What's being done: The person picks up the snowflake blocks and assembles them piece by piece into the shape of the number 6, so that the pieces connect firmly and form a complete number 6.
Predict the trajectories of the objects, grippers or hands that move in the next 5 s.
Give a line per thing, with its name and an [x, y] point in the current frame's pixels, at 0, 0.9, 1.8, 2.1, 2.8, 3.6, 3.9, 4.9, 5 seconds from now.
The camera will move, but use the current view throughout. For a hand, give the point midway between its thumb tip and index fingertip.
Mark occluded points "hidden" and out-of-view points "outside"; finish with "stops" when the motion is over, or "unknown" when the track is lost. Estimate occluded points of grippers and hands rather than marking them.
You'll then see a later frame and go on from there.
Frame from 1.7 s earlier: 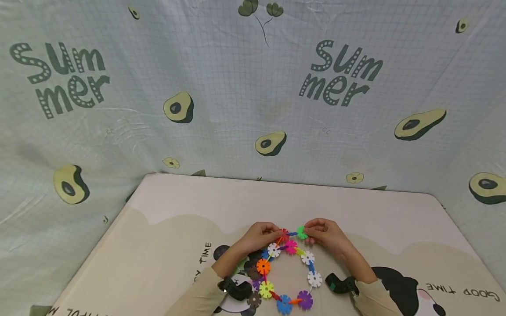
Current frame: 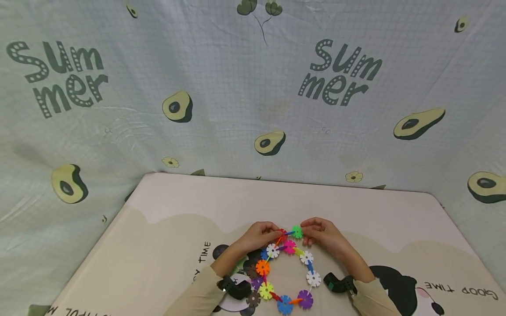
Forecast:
multicolored snowflake block assembly: [287, 271] [287, 272] [286, 269] [285, 267] [286, 267] [289, 262] stops
green snowflake block: [296, 232] [297, 234] [293, 226] [295, 229] [294, 230] [292, 224] [289, 222] [279, 220] [280, 223]
brown snowflake block: [254, 299] [254, 299] [254, 299] [254, 299] hidden hidden [261, 301] [270, 303] [271, 290]
left hand: [278, 235] [279, 237] [276, 231] [277, 232] [277, 233] [273, 230] [272, 226] stops
right hand: [298, 228] [296, 232] [283, 239] [259, 277] [244, 314] [253, 308] [256, 306] [261, 302] [265, 288]

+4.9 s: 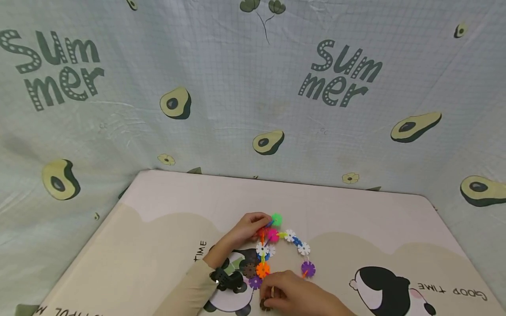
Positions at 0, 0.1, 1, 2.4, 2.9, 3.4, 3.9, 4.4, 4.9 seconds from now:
multicolored snowflake block assembly: [282, 258] [283, 259] [287, 268] [284, 273] stops
green snowflake block: [276, 219] [277, 223] [278, 232] stops
brown snowflake block: [266, 304] [268, 291] [290, 231] stops
left hand: [269, 221] [269, 223] [271, 231] stops
right hand: [258, 302] [262, 288] [289, 232] [290, 234] [287, 235] [288, 234] [286, 237] [286, 235] [287, 244]

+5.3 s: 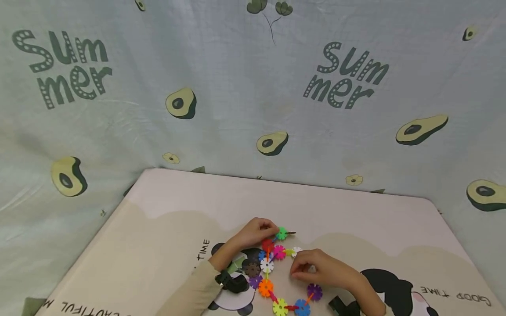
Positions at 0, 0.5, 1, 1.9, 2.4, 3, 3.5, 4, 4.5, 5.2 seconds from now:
brown snowflake block: [251, 267] [251, 267] [251, 267] [251, 268] [264, 261] [279, 252] [297, 236] [308, 229] [302, 232] [299, 234]
right hand: [289, 276] [283, 268] [254, 275] [247, 276] [250, 269] [276, 245] [297, 234] [308, 225] [302, 230] [298, 230]

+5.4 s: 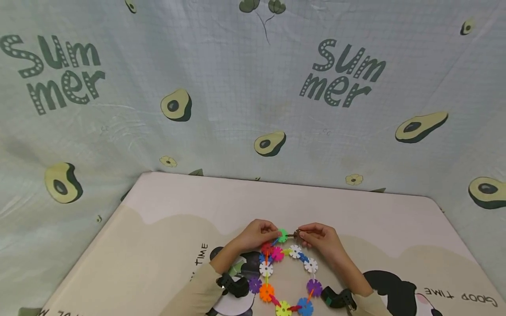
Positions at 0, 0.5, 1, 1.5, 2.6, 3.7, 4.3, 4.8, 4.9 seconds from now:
green snowflake block: [282, 236] [283, 235] [283, 233] [284, 231] [283, 234] [280, 236] [275, 239] [274, 244] [274, 245]
purple snowflake block: [255, 285] [255, 285] [255, 285] [255, 285] [259, 289] [302, 240] [305, 236] [302, 235] [301, 238]
right hand: [297, 232] [304, 231] [270, 275] [259, 288] [251, 292] [298, 241] stops

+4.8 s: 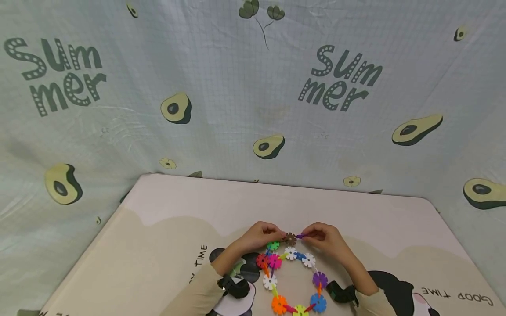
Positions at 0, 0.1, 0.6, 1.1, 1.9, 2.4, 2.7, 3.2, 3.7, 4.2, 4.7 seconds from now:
multicolored snowflake block assembly: [292, 278] [291, 279] [291, 280] [290, 280] [291, 280] [291, 282] [291, 283] [290, 283] [287, 283] [287, 284] [285, 289]
green snowflake block: [274, 245] [273, 245] [273, 248] [272, 248] [271, 250] [271, 251] [271, 251] [269, 252] [268, 251] [266, 252] [268, 259]
brown snowflake block: [290, 239] [290, 239] [290, 241] [289, 240] [289, 241] [289, 242] [289, 242] [288, 243] [288, 243] [286, 243] [277, 240]
purple snowflake block: [300, 236] [300, 238] [298, 239] [298, 238] [297, 241] [297, 242] [297, 243] [295, 243] [295, 244] [297, 244] [287, 240]
right hand: [300, 238] [299, 239] [298, 240] [297, 240] [296, 241] [293, 243] [293, 243] [293, 244] [292, 246] [296, 248] [292, 265]

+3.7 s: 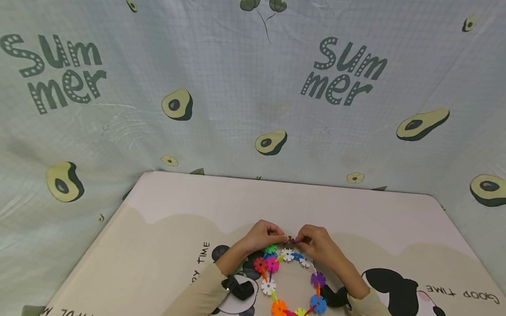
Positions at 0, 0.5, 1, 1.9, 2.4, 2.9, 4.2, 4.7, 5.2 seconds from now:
green snowflake block: [270, 249] [268, 250] [270, 257] [270, 257] [270, 257] [274, 259] [275, 254] stops
brown snowflake block: hidden hidden hidden hidden hidden [274, 248] [285, 250] stops
brown snowflake block: [290, 241] [289, 241] [279, 238] [279, 236] [279, 238] hidden [295, 246] stops
purple snowflake block: [297, 242] [299, 242] [290, 238] [283, 228] [282, 235] hidden hidden hidden hidden
left hand: [283, 240] [282, 239] [273, 235] [272, 231] [270, 239] [264, 258] [270, 252] stops
right hand: [294, 244] [299, 246] [294, 263] [281, 245] [272, 243] [273, 248] [281, 255] [281, 251] [285, 250]

